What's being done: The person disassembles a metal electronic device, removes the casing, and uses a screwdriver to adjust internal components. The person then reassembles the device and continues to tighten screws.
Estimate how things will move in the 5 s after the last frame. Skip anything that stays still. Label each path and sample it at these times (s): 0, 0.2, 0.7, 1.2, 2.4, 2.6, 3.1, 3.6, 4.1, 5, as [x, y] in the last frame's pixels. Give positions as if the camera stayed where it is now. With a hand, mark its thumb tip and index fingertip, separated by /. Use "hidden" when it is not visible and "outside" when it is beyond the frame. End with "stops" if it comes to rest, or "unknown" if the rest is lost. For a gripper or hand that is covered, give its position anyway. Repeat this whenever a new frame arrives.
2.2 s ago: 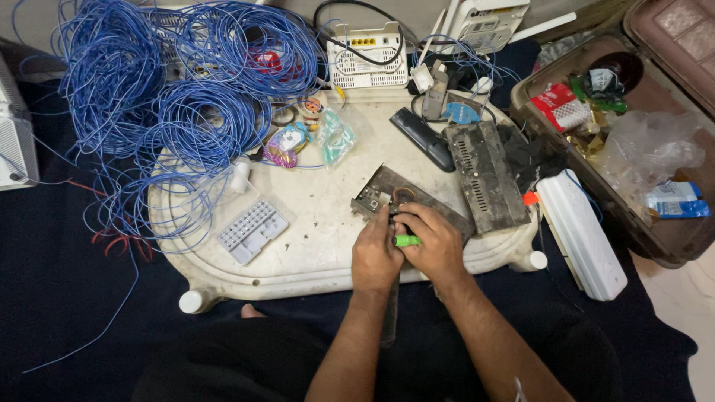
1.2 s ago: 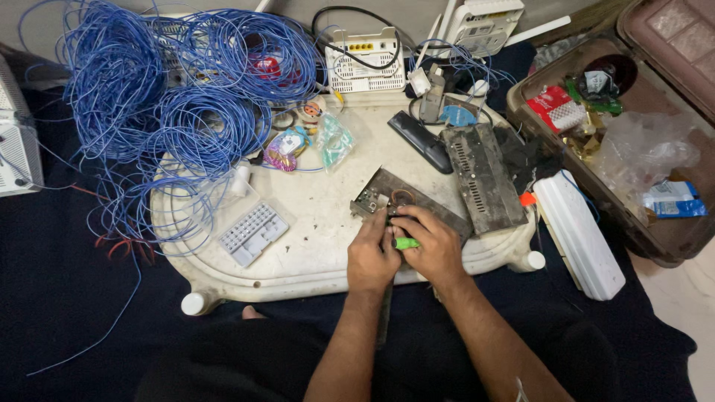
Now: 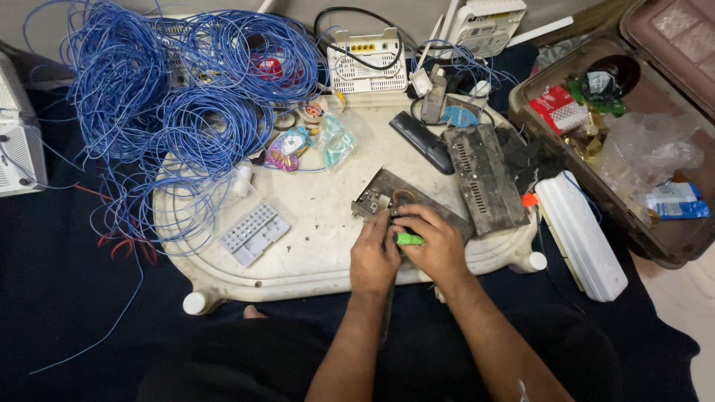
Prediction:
green-handled screwdriver: [409, 238] [409, 238] [407, 236] [409, 232] [423, 219] stops
right hand: [396, 233]/[398, 220] [397, 233]/[397, 221] [397, 231]/[397, 217] [400, 233]/[393, 216] [401, 214]/[416, 212] stops

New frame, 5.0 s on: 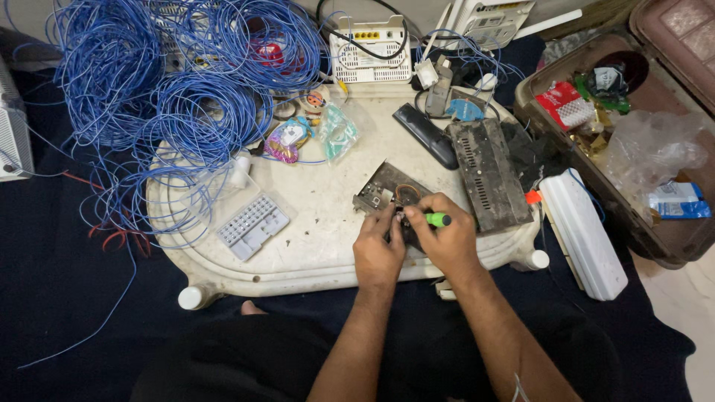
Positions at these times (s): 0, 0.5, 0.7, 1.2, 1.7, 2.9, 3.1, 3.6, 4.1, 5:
green-handled screwdriver: [431, 219] [441, 211] [440, 210] [442, 210] [442, 211] [447, 204] [446, 204] [443, 206] [435, 211] [435, 212]
right hand: [409, 208]/[421, 209] [422, 197]/[430, 204] [422, 198]/[430, 203] [423, 197]/[431, 203] [423, 198]/[431, 203] [433, 189]/[432, 202] [432, 189]/[432, 202] [427, 193]/[431, 200] [416, 200]/[426, 203] [415, 200]/[427, 203]

